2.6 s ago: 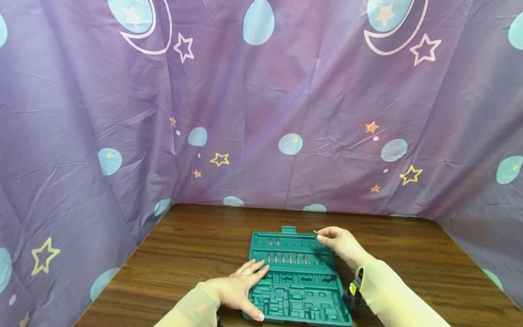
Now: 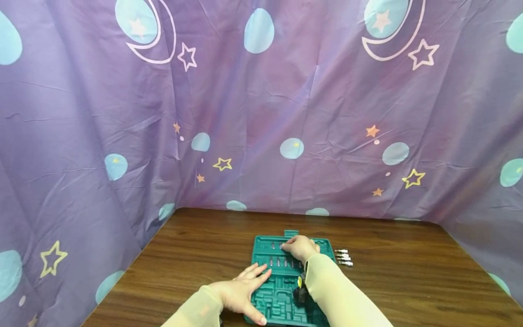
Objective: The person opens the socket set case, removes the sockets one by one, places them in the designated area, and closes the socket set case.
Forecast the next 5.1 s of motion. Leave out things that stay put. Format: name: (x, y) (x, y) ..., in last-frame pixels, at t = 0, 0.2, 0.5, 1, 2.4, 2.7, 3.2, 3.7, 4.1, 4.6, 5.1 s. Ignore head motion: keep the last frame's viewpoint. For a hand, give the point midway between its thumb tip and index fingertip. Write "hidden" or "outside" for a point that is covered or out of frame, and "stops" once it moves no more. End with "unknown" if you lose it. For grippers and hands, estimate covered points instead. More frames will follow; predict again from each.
silver bit socket: (281, 246) (280, 247) hidden hidden (295, 236) (317, 240) (343, 261) (345, 267) stops
right hand: (291, 243) (289, 244) (290, 245) (289, 243) (302, 237) (324, 240) (351, 259) (355, 267) (355, 265) (351, 255) (298, 239)

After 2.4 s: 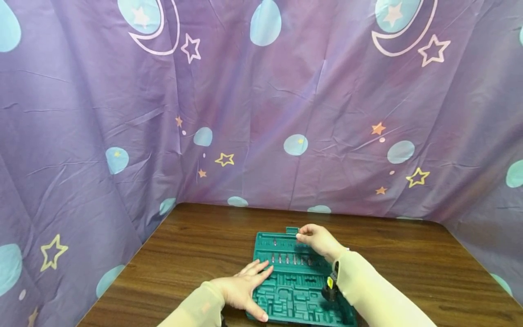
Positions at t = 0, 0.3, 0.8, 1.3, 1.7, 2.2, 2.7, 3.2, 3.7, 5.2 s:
silver bit socket: (297, 233) (320, 238) (346, 260) (348, 265) stops
silver bit socket: (275, 243) (275, 243) (275, 243) (275, 243) (275, 243) (275, 243) (275, 243) (275, 245) hidden (310, 238)
right hand: (304, 235) (326, 238) (354, 258) (357, 265) (358, 264) (354, 253) (300, 236) (283, 241) (285, 241) (316, 238)

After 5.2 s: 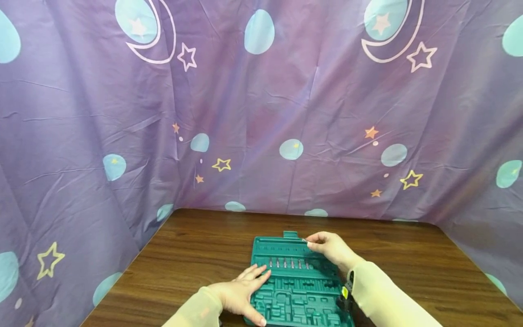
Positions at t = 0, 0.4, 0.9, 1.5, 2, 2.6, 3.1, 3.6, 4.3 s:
green socket set case: (297, 281) (297, 281) (297, 281) (297, 281) (297, 281) (296, 276) (288, 266) (284, 261) (286, 262)
silver bit socket: (306, 241) (329, 249) (347, 269) stops
silver bit socket: (307, 265) (307, 265) (307, 265) (307, 265) (307, 265) (307, 265) (307, 265) (297, 251) (296, 250)
right hand: (313, 241) (336, 249) (355, 268) (355, 271) (354, 270) (354, 270) (327, 247) (304, 248) (303, 247)

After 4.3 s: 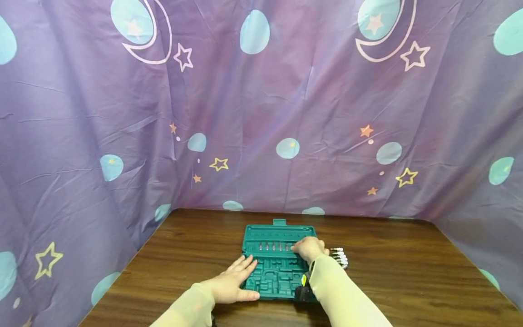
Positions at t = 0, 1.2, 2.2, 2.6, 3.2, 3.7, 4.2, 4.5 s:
silver bit socket: (293, 248) (293, 239) (341, 265) (345, 271) (342, 269) (340, 281) stops
right hand: (300, 245) (300, 239) (348, 259) (352, 269) (352, 267) (340, 250) (298, 235) (292, 245)

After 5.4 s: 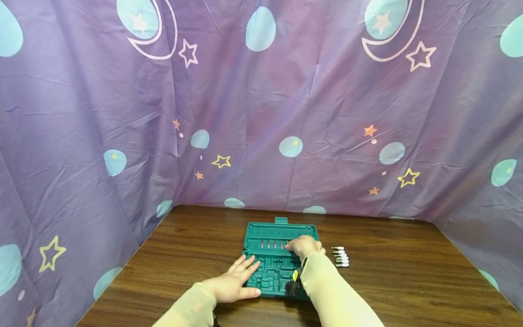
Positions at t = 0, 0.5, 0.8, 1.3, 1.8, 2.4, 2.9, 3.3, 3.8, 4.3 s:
silver bit socket: (288, 245) (288, 243) (288, 243) (287, 234) (313, 243) (345, 270) stops
right hand: (296, 244) (295, 244) (295, 241) (293, 234) (319, 242) (352, 262) (355, 269) (353, 271) (351, 273) (355, 279)

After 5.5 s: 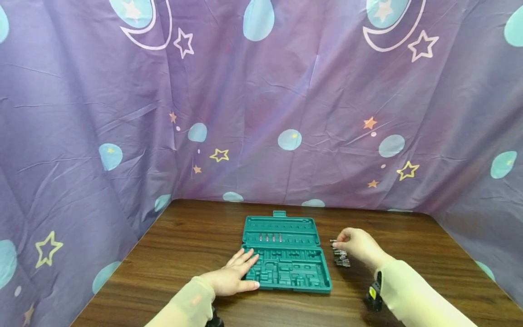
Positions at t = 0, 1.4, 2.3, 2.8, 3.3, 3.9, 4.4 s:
silver bit socket: (280, 238) (280, 239) (282, 231) (320, 241) (340, 260) (345, 269) (345, 268)
right hand: (340, 244) (288, 236) (290, 231) (326, 240) (349, 258) (354, 268) (355, 266)

